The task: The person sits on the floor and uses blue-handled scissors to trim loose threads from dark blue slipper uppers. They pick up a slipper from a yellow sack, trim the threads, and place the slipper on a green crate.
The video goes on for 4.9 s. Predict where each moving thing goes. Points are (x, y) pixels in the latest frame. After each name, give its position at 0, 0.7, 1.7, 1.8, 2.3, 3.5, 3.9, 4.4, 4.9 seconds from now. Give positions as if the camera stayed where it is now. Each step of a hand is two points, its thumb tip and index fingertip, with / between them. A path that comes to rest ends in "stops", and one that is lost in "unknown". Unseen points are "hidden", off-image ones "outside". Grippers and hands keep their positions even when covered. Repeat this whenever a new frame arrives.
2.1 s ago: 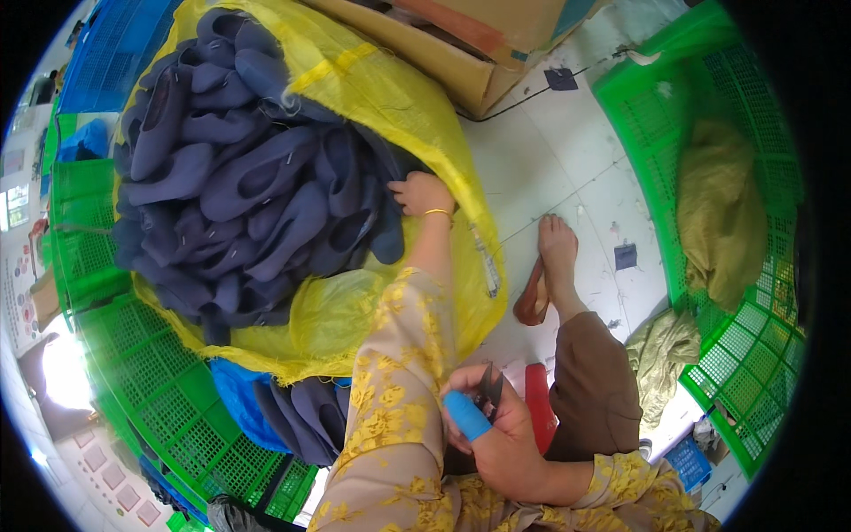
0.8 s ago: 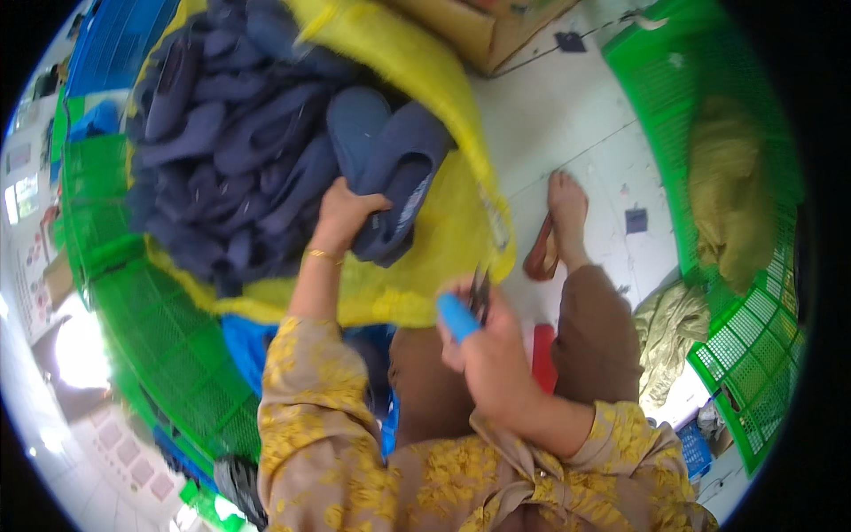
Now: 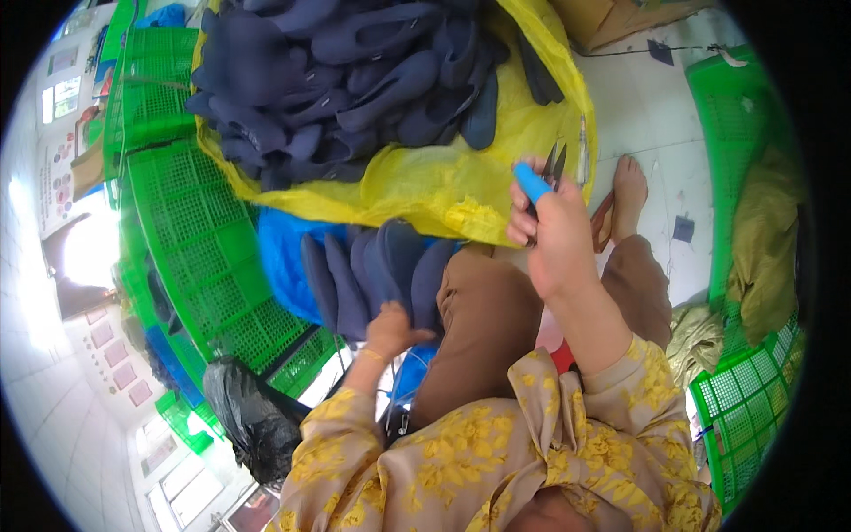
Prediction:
black thread snips: (552, 170) (533, 208) (524, 216) (526, 219) (530, 221) (548, 187) (533, 187) (521, 217) (549, 225)
bunch of navy slippers: hidden (439, 70) (441, 84) (438, 78) (435, 51) (257, 227) (348, 274) (330, 218) (330, 218)
left hand: (425, 335)/(395, 311) (473, 54)/(434, 51) (402, 122)/(386, 99) (397, 101)/(380, 77) (408, 78)/(390, 54) (277, 274)/(253, 259) (375, 316)/(343, 304) (368, 108)/(368, 109) (456, 61)/(438, 61)
right hand: (524, 174)/(519, 168) (501, 210)/(501, 208) (494, 221)/(489, 219) (496, 223)/(492, 221) (500, 227)/(497, 223) (519, 191)/(515, 185) (503, 194)/(501, 188) (492, 221)/(493, 219) (518, 234)/(515, 227)

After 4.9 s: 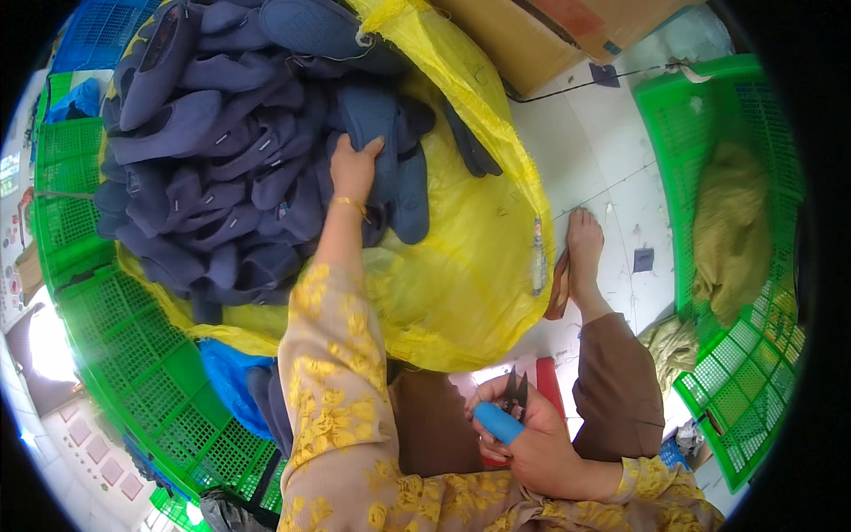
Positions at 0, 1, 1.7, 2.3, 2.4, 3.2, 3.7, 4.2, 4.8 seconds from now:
black thread snips: (515, 395) (511, 392) (502, 377) (499, 383) (500, 385) (499, 403) (506, 419) (509, 425) (514, 444)
pair of navy slippers: (372, 146) (384, 221) (363, 393) stops
bunch of navy slippers: hidden hidden hidden (313, 201) (313, 201) (414, 159) (407, 179) (407, 179) (406, 196)
navy slipper: hidden hidden hidden hidden hidden (355, 256) (378, 237) (381, 228) (408, 231)
left hand: (377, 140)/(356, 139) (387, 243)/(385, 219) (396, 451)/(362, 425) (310, 254)/(278, 212) (327, 247)/(289, 200) (453, 258)/(440, 227) (363, 229)/(353, 250) (383, 236)/(375, 245) (404, 195)/(420, 188)
right hand: (482, 414)/(477, 403) (479, 408)/(473, 400) (469, 390)/(467, 381) (467, 399)/(465, 390) (467, 402)/(465, 393) (468, 426)/(462, 410) (472, 442)/(463, 433) (471, 453)/(464, 443) (479, 468)/(469, 452)

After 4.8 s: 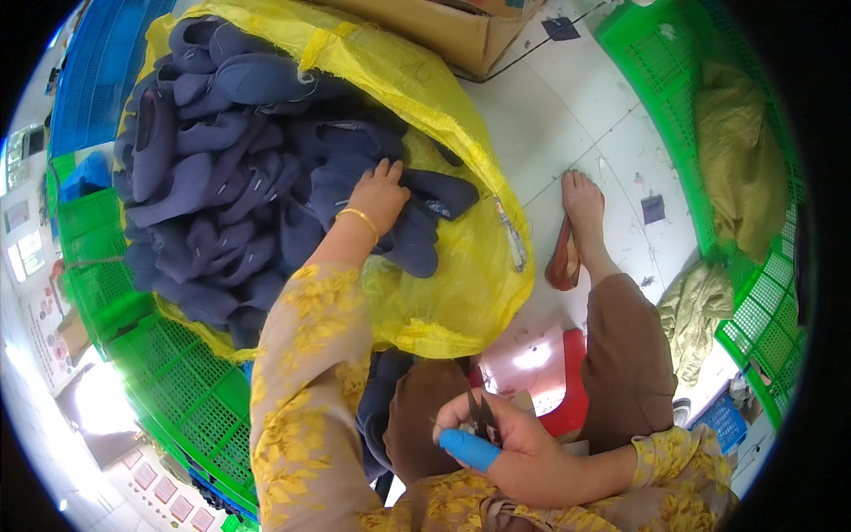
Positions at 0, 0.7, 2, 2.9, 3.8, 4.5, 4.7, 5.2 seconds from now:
black thread snips: (481, 418) (502, 410) (511, 378) (523, 310) (701, 448) (680, 437) (651, 468) (601, 502)
bunch of navy slippers: (399, 199) (377, 213) (342, 186) (205, 451) (336, 433) (348, 413) (343, 411) (345, 463)
navy slipper: (399, 233) (398, 231) (369, 198) (279, 497) (402, 490) stops
left hand: (388, 201)/(404, 190) (373, 242)/(352, 215) (357, 208)/(329, 205) (278, 508)/(269, 473) (384, 452)/(335, 432) (338, 426)/(329, 418) (338, 426)/(327, 417) outside
right hand: (446, 441)/(436, 426) (461, 430)/(453, 418) (473, 403)/(467, 397) (495, 322)/(492, 304) (688, 445)/(689, 439) (664, 435)/(664, 428) (638, 466)/(638, 462) (587, 504)/(586, 500)

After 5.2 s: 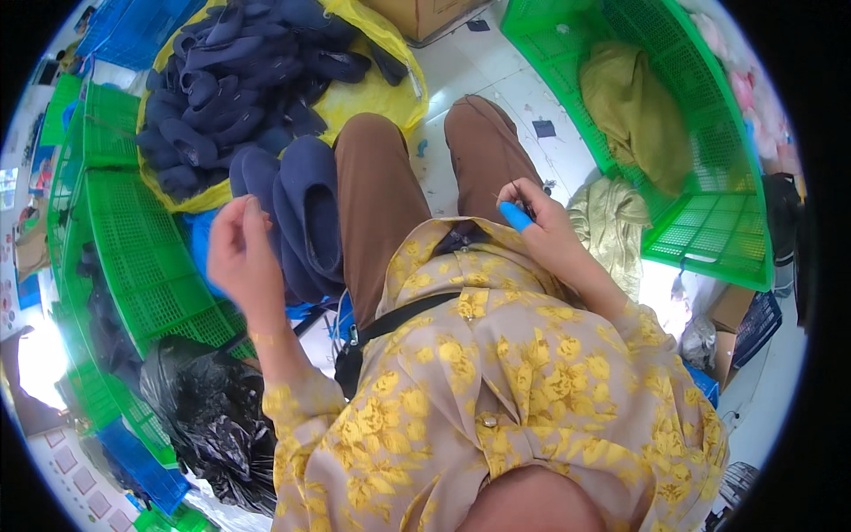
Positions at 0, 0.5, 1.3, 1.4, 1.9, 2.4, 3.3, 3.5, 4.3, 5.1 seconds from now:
black thread snips: (523, 205) (537, 196) (534, 156) (529, 169) (520, 184) (525, 182) (531, 177) hidden hidden (503, 222)
handful of navy fabric bows: hidden hidden hidden hidden hidden hidden (166, 489) (158, 475) (478, 222) (458, 241)
right hand: (509, 211)/(504, 203) (516, 200)/(514, 196) (512, 169)/(509, 169) (509, 171)/(509, 173) (503, 190)/(503, 191) (506, 185)/(506, 185) (510, 186)/(507, 183) (490, 239)/(485, 209) (497, 183)/(500, 179) (482, 233)/(484, 227)

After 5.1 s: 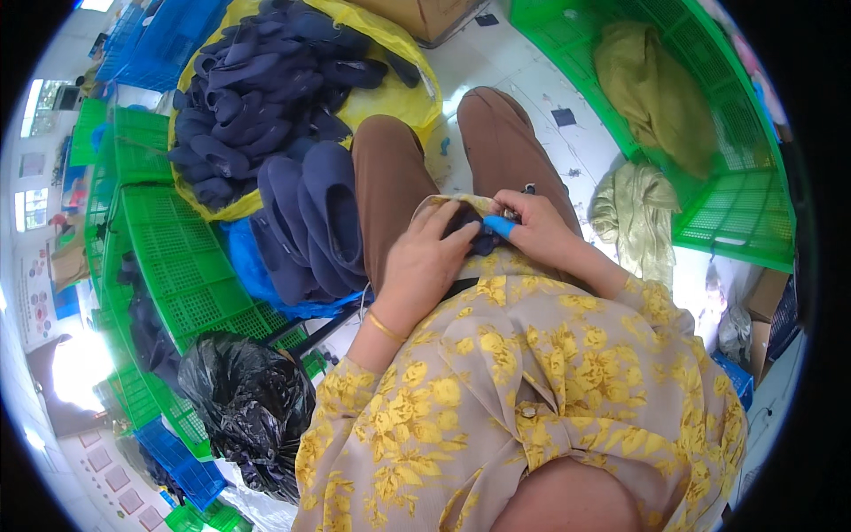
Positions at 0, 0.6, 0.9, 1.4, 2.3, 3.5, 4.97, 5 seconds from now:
black thread snips: (513, 210) (529, 201) (564, 174) (757, 167) (511, 181) (536, 202) (504, 246) (504, 246)
navy slipper: (332, 206) (329, 188) (322, 191) (405, 166) stops
small navy bow with silver center: hidden hidden hidden hidden (455, 202) (458, 225) (459, 245) (460, 246)
left hand: (462, 243)/(474, 223) (348, 187)/(339, 199) (333, 197)/(329, 209) (422, 186)/(425, 176) (424, 198)/(422, 192) (455, 236)/(454, 212) (449, 257)/(449, 238) (450, 258)/(449, 240)
right hand: (494, 222)/(495, 216) (504, 208)/(507, 207) (543, 173)/(542, 170) (761, 160)/(756, 149) (477, 199)/(475, 190) (521, 224)/(512, 195) (524, 247)/(500, 225) (524, 250)/(498, 229)

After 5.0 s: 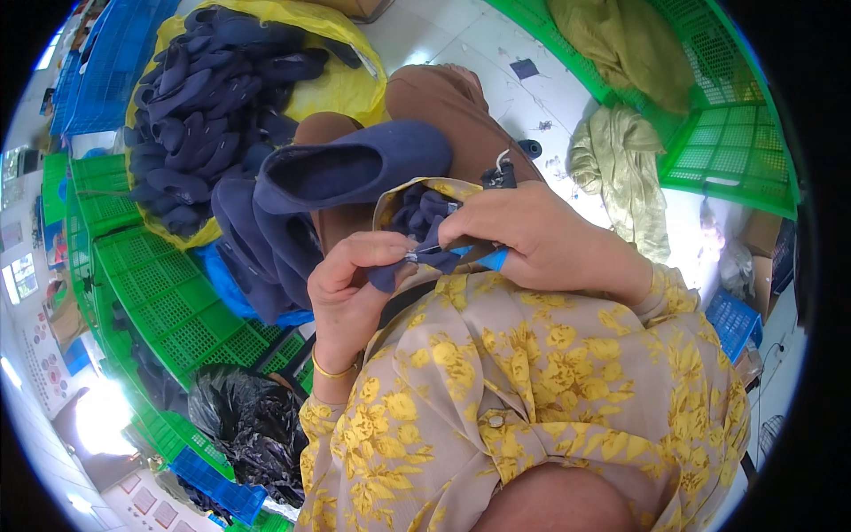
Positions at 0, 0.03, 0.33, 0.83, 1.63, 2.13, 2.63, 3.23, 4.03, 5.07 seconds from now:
black thread snips: (463, 251) (463, 252) (459, 251) (461, 257) (465, 270) (470, 266) (481, 260) (483, 251) (473, 256) hidden
small navy bow with silver center: (412, 258) (412, 259) (414, 262) (416, 269) (418, 275) (416, 270) (424, 267) (434, 263) (436, 263) (356, 190)
left hand: (406, 269)/(399, 253) (406, 270)/(399, 254) (408, 274)/(404, 262) (410, 280)/(408, 273) (413, 285)/(407, 274) (413, 282)/(405, 268) (423, 275)/(410, 263) (431, 271)/(424, 257) (437, 262)/(437, 252) (351, 193)/(353, 189)
right hand: (489, 247)/(453, 230) (489, 250)/(452, 235) (494, 257)/(452, 246) (496, 260)/(456, 255) (498, 265)/(459, 263) (488, 262)/(450, 260) (493, 254)/(446, 254) (475, 260)/(453, 254) (471, 261)/(444, 249) unknown

